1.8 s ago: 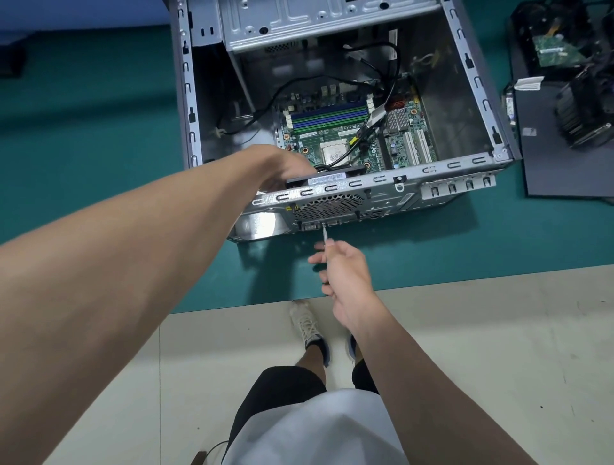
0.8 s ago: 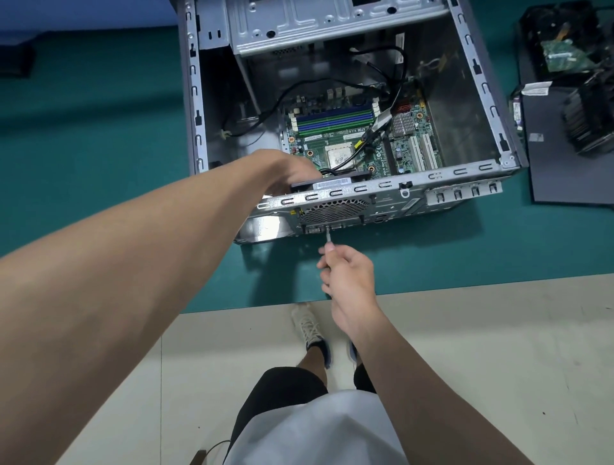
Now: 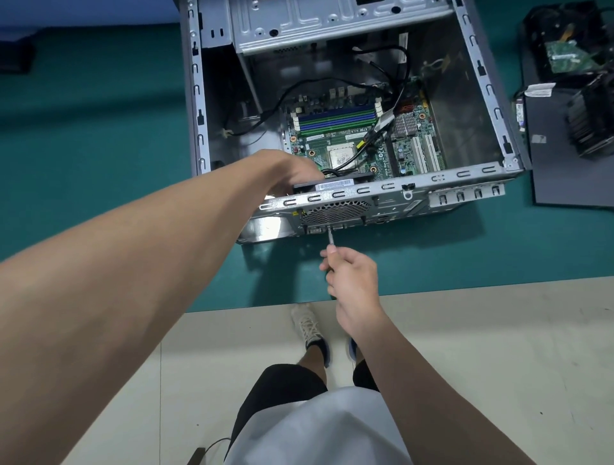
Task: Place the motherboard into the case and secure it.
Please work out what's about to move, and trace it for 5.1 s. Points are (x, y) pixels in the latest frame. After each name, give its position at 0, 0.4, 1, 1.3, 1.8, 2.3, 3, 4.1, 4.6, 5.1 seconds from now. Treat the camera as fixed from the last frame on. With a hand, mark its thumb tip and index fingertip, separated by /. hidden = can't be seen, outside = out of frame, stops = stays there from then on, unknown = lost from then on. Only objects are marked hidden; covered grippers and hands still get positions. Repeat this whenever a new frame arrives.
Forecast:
slim silver screwdriver: (332, 242) (333, 239) (331, 240) (329, 262) (335, 264) (338, 241) (335, 263) (358, 229) (466, 169) (553, 122)
left hand: (316, 194)/(316, 199) (320, 192)/(315, 197) (320, 193)/(317, 202) (319, 197)/(317, 204) (319, 198)/(317, 204) (320, 196)/(318, 203) (317, 196)/(319, 203) (314, 178)/(324, 186) (304, 163)/(315, 167) (530, 35)/outside
right hand: (330, 248)/(320, 258) (337, 241)/(324, 257) (324, 237)/(327, 244) (324, 247)/(316, 248) (328, 243)/(321, 248) (333, 237)/(323, 255) (327, 242)/(324, 245) (352, 232)/(355, 250) (446, 80)/(442, 99) (538, 127)/(542, 130)

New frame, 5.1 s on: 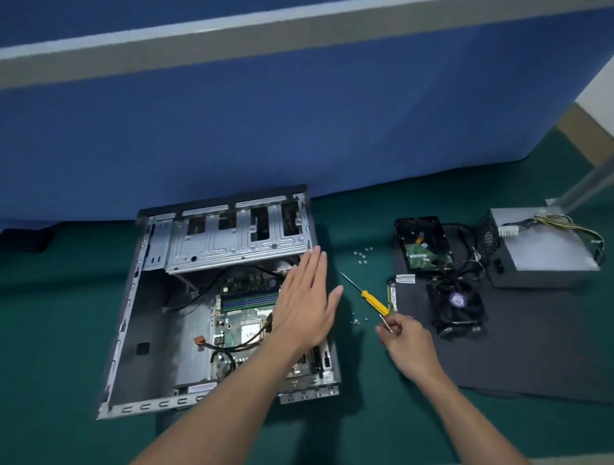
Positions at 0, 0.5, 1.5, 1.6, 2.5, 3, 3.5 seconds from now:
slim silver screwdriver: (387, 324) (369, 312) (354, 268) (343, 268) (232, 322) hidden hidden
left hand: (338, 282)/(320, 247) (333, 292)/(322, 255) (341, 242)/(342, 238) (327, 242)/(328, 240) (196, 295)/(199, 291) (207, 293)/(210, 291) (206, 293)/(214, 281)
right hand: (378, 326)/(380, 331) (371, 312)/(372, 318) (335, 245)/(332, 247) (324, 245)/(321, 245) (216, 311)/(213, 310) (224, 289)/(233, 292) (240, 288)/(243, 289)

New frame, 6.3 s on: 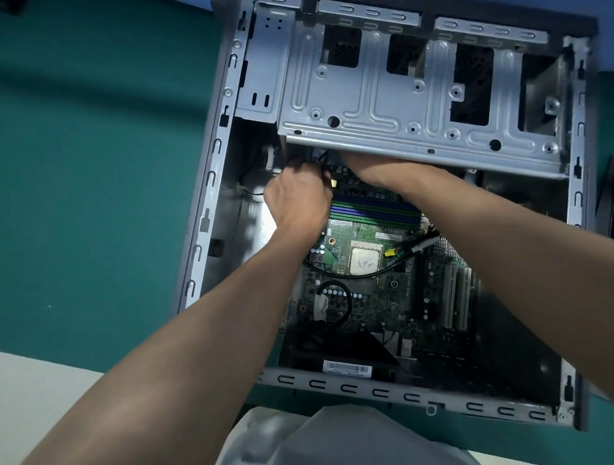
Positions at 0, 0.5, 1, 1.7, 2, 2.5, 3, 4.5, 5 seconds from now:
left hand: (321, 176)/(308, 181) (320, 177)/(308, 176) (314, 180)/(309, 179) (352, 250)/(341, 205) (351, 253)/(342, 208) stops

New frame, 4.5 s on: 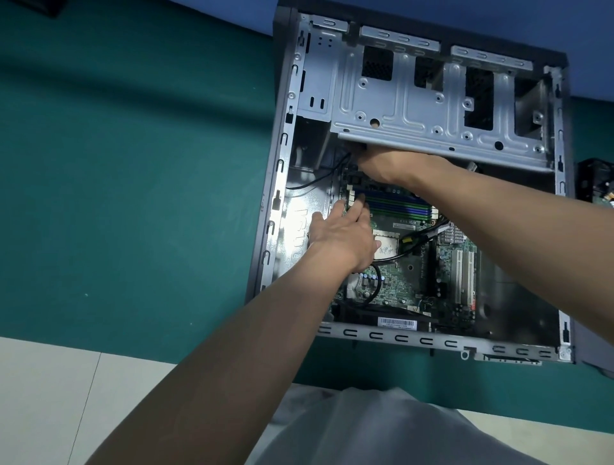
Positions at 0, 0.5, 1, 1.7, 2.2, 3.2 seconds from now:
slim silver screwdriver: hidden hidden hidden (592, 229) (516, 265) (524, 266)
black cable bundle with white tag: (423, 240) (423, 240) (423, 240) (423, 240) (424, 228) (413, 248)
left hand: (377, 236)/(363, 202) (377, 237)/(363, 204) (371, 243)/(358, 219) (401, 230)/(387, 202) (434, 216)/(426, 195) (386, 253)/(377, 252)
right hand: (351, 135)/(357, 148) (351, 135)/(356, 142) (357, 154)/(361, 160) (584, 225)/(586, 205) (512, 272)/(511, 273) (517, 274)/(516, 267)

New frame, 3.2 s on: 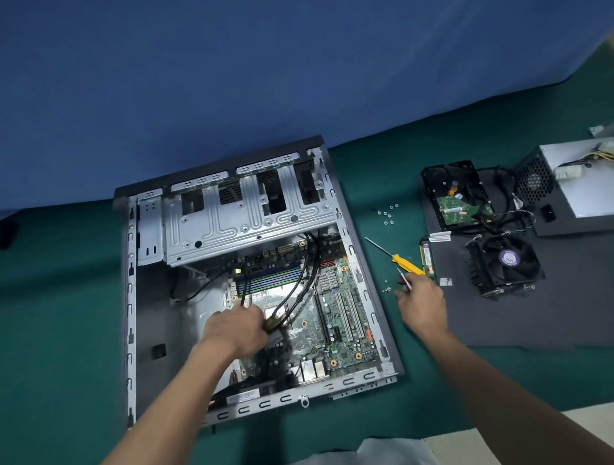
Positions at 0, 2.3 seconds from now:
slim silver screwdriver: (405, 280) (315, 265)
left hand: (264, 326)/(259, 327) (292, 243)/(285, 243)
right hand: (402, 290)/(401, 283) (305, 281)/(298, 277)

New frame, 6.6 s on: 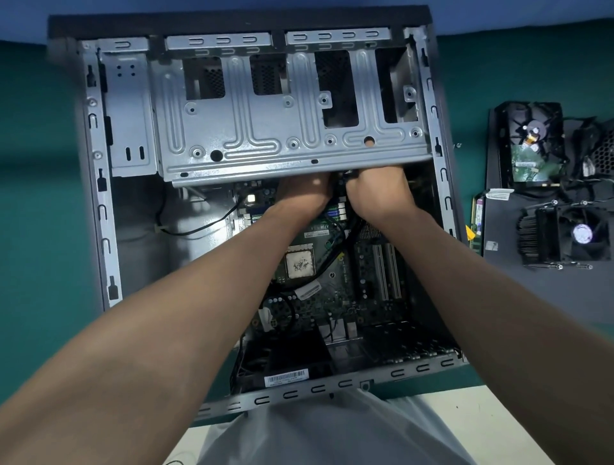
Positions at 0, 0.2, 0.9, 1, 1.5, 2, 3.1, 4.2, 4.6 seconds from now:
left hand: (329, 167)/(326, 180) (330, 167)/(330, 173) (324, 171)/(333, 172) (323, 179)/(330, 172) (326, 226)/(306, 198) (316, 256)/(301, 204) stops
right hand: (362, 180)/(361, 179) (359, 170)/(356, 158) (357, 160)/(354, 149) (357, 160)/(357, 149) (346, 161)/(357, 160) (363, 158)/(369, 158) (340, 148)/(355, 147) (348, 150)/(354, 138) (353, 159)/(363, 150)

